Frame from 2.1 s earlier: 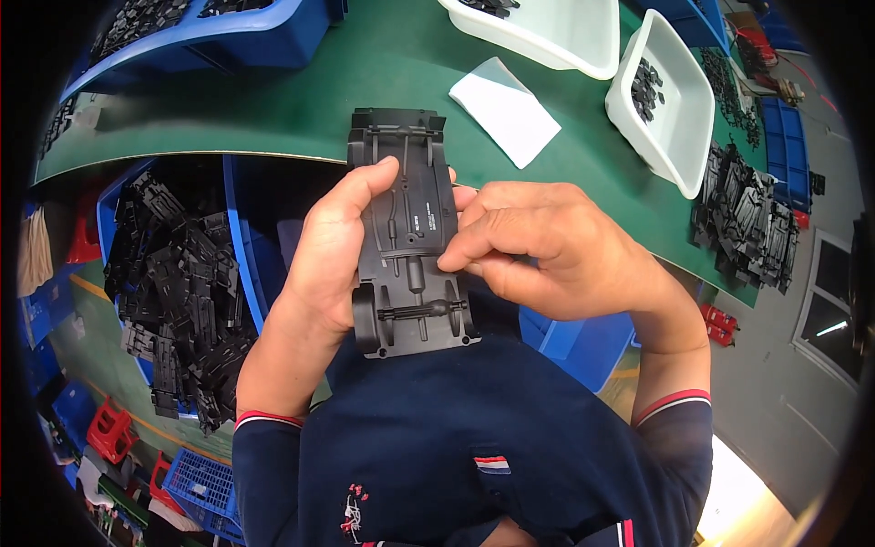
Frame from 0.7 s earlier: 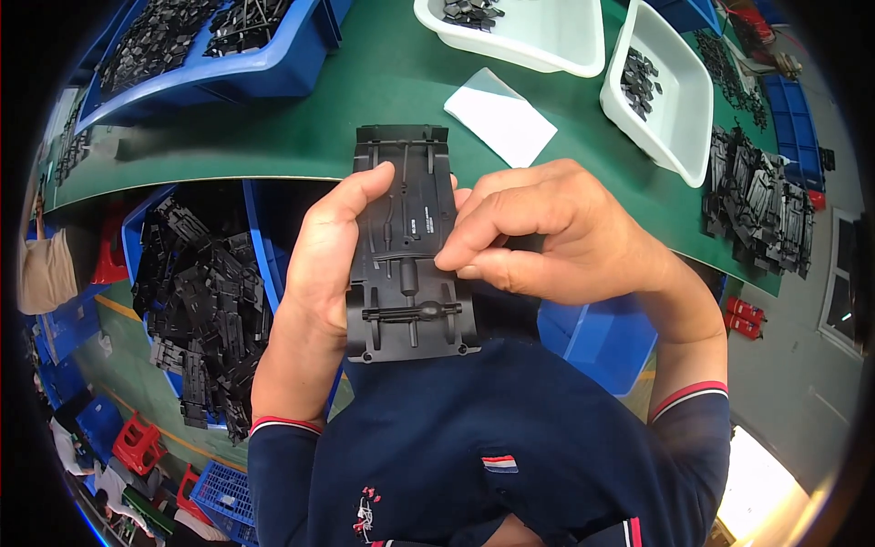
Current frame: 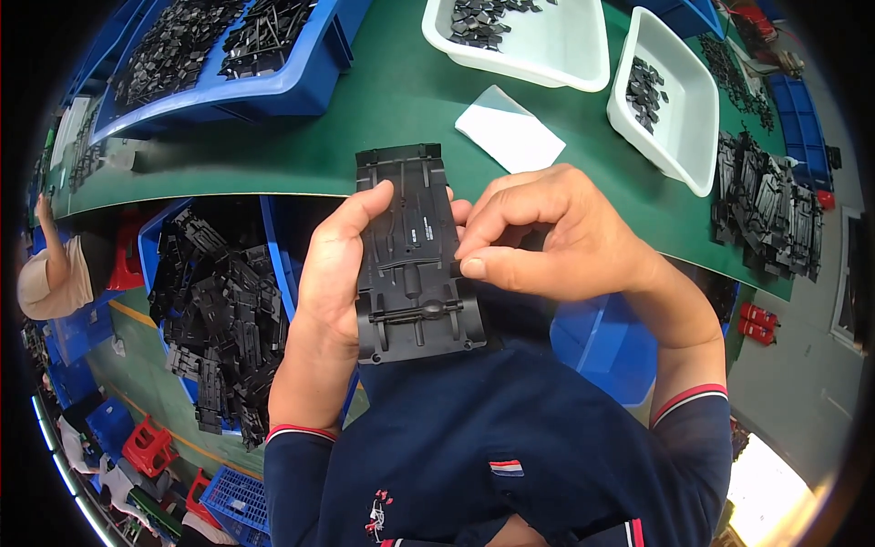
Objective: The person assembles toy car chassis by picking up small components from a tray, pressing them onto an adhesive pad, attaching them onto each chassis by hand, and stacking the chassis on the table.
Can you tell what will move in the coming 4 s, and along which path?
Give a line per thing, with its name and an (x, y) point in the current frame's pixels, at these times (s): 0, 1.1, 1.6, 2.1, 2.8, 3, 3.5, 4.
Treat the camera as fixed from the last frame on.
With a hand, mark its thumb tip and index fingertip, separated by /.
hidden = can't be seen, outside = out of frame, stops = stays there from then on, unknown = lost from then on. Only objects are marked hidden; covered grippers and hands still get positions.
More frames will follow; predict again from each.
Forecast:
black toy car chassis: (412, 252) (396, 243) (394, 237) (403, 248) (423, 255) (424, 251) hidden hidden
small black plastic tab: hidden hidden hidden (542, 14) (558, 133) (554, 135) (551, 135) (544, 145)
left hand: (381, 182)/(440, 188) (364, 191)/(422, 190) (363, 188)/(419, 184) (374, 197)/(427, 193) (395, 201)/(448, 201) (397, 198)/(450, 198) unknown
right hand: (480, 267)/(471, 260) (528, 29)/(528, 25) (520, 35)/(516, 33) (549, 21)/(540, 12) (570, 132)/(565, 127) (566, 135)/(559, 128) (561, 134)/(554, 126) (550, 143)/(546, 135)

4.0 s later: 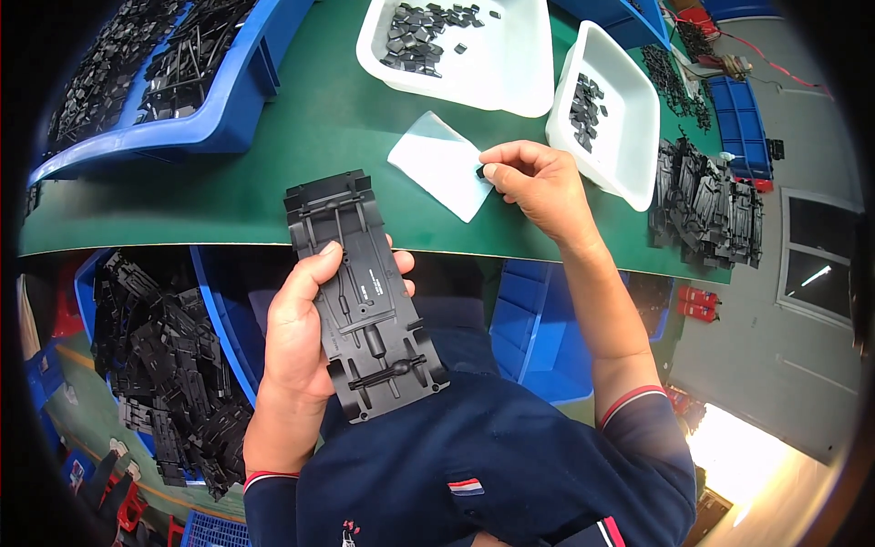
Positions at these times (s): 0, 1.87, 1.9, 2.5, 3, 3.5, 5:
black toy car chassis: hidden (394, 233) (395, 234) (377, 276) (358, 309) (364, 325) (356, 323)
small black plastic tab: (481, 171) (503, 166) (501, 169) (451, 279) (383, 341) (367, 377) (398, 310)
right hand: (488, 169)/(483, 160) (511, 178)/(509, 166) (513, 181)/(511, 167) (467, 277)/(464, 283) (411, 336)/(390, 332) (403, 363)/(380, 380) (426, 312)/(397, 282)

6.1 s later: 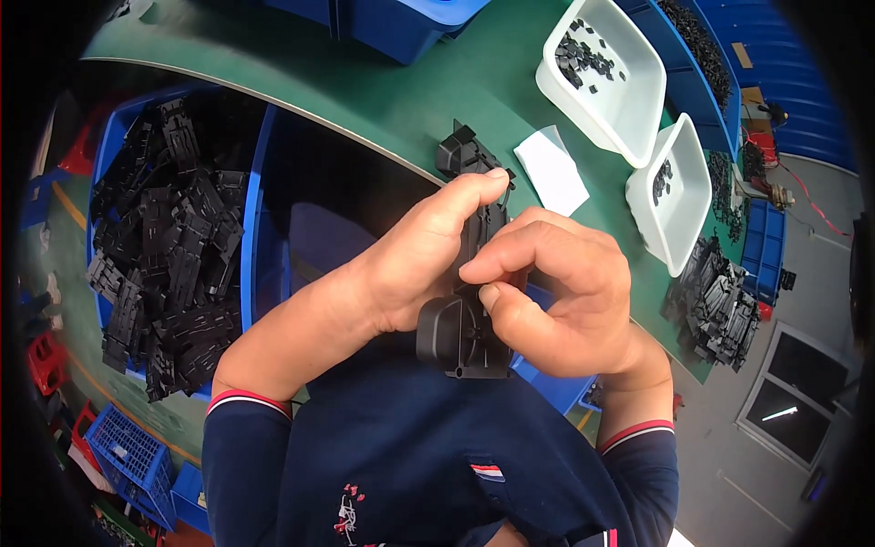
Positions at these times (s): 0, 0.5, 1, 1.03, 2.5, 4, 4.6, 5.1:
black toy car chassis: (476, 243) (479, 245) (481, 244) (481, 244) (472, 254) (477, 299) (674, 271) (713, 319)
left hand: (493, 167)/(517, 235) (498, 169)/(524, 229) (502, 178)/(523, 217) (502, 178)/(524, 217) (498, 168)/(540, 224) (483, 178)/(556, 277) (536, 206)/(555, 274) (515, 234)/(516, 264)
right hand: (505, 291)/(482, 274) (510, 292)/(486, 275) (510, 286)/(487, 275) (509, 286)/(487, 276) (510, 285)/(513, 279) (611, 215)/(581, 199) (714, 329)/(709, 314) (711, 346)/(709, 344)

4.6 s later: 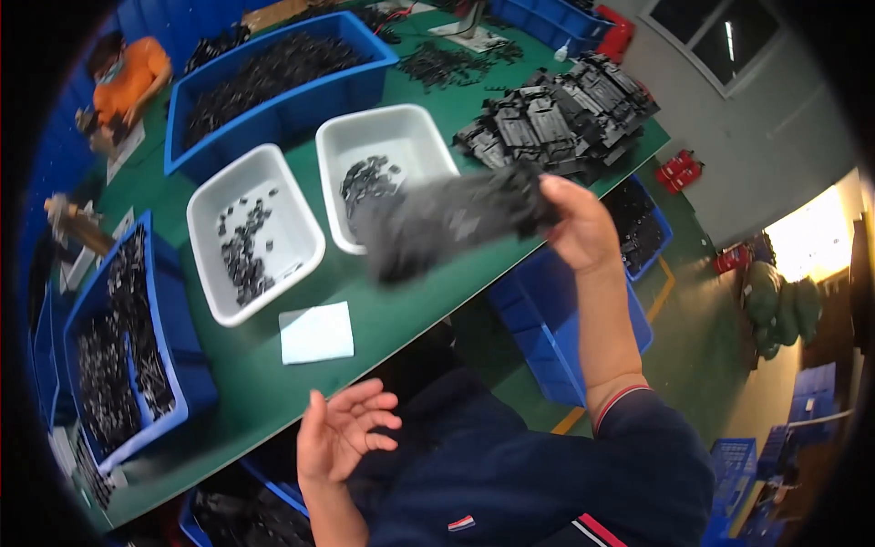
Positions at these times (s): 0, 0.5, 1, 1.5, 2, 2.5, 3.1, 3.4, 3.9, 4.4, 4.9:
black toy car chassis: (458, 219) (582, 129) (578, 108) (585, 102) (582, 93) hidden hidden hidden hidden hidden hidden
black toy car chassis: hidden hidden hidden hidden hidden hidden (287, 529) (290, 525) outside (317, 393) (315, 385)
left hand: (309, 388)/(376, 384) (332, 401)/(374, 389) (333, 399)/(372, 390) (343, 390)/(378, 383) (347, 401)/(363, 383) (275, 497)/(288, 489) (311, 542)/outside (306, 539)/(295, 546) (260, 541)/(252, 535) (303, 400)/(300, 368) (301, 386)/(294, 352)
right hand: (548, 182)/(530, 180) (610, 143)/(609, 142) (624, 119)/(626, 120) (619, 116)/(621, 119) (600, 92)/(604, 89) (402, 157)/(396, 139) (401, 153)/(404, 148) (428, 127)/(430, 127) (393, 191)/(383, 181) (353, 304)/(341, 293) (354, 307)/(346, 298)

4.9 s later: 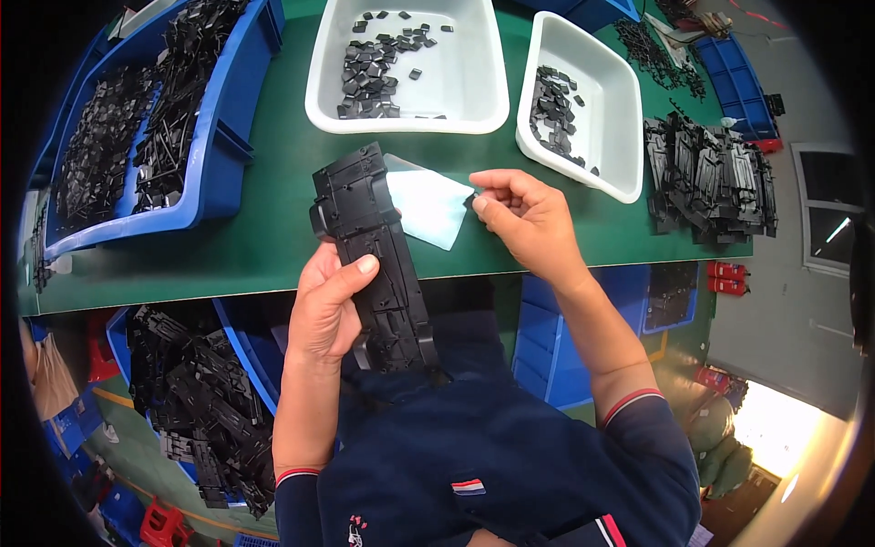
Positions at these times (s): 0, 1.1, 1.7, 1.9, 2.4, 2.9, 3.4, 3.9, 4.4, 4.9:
black toy car chassis: (375, 260) (379, 261) (374, 278) (373, 289) (383, 308) (286, 335) (304, 341) (330, 364) (286, 324) (272, 328)
small black plastic tab: (470, 200) (472, 199) (475, 260) (467, 264) (460, 247) (454, 258) (398, 278) (366, 253) (357, 267) (379, 296)
left hand: (375, 260)/(374, 209) (376, 260)/(380, 215) (378, 284)/(367, 243) (377, 296)/(370, 257) (385, 322)/(386, 281) (230, 347)/(326, 301) (245, 337)/(357, 299) (273, 305)/(378, 354) (303, 350)/(279, 306) (288, 345)/(281, 323)
right hand: (478, 203)/(473, 187) (485, 203)/(484, 197) (479, 273)/(486, 268) (473, 275)/(480, 271) (470, 257)/(476, 245) (465, 271)/(469, 255) (412, 293)/(409, 277) (378, 258)/(378, 244) (373, 268)/(369, 265) (390, 300)/(378, 307)

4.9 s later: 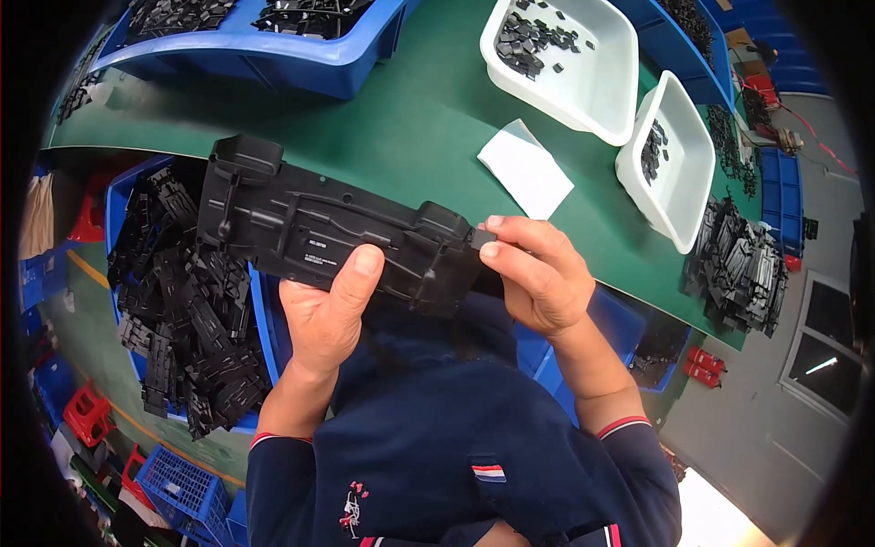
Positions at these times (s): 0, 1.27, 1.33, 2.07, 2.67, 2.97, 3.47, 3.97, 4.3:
black toy car chassis: (342, 228) (333, 250) (334, 248) (335, 252) (337, 243) (336, 235) (344, 217) (368, 205) (382, 204)
left hand: (369, 249)/(370, 223) (395, 277)/(391, 245) (395, 279)/(391, 246) (398, 281)/(394, 250) (397, 270)/(396, 240) (360, 252)/(353, 215) (360, 231)/(353, 194) (385, 221)/(378, 182) (400, 217)/(400, 193)
right hand: (484, 247)/(486, 247) (490, 266)/(488, 257) (488, 271)/(490, 257) (489, 274)/(490, 258) (498, 257)/(488, 248) (575, 217)/(579, 195) (651, 180)/(652, 173) (666, 176)/(662, 175) (673, 180)/(671, 174)

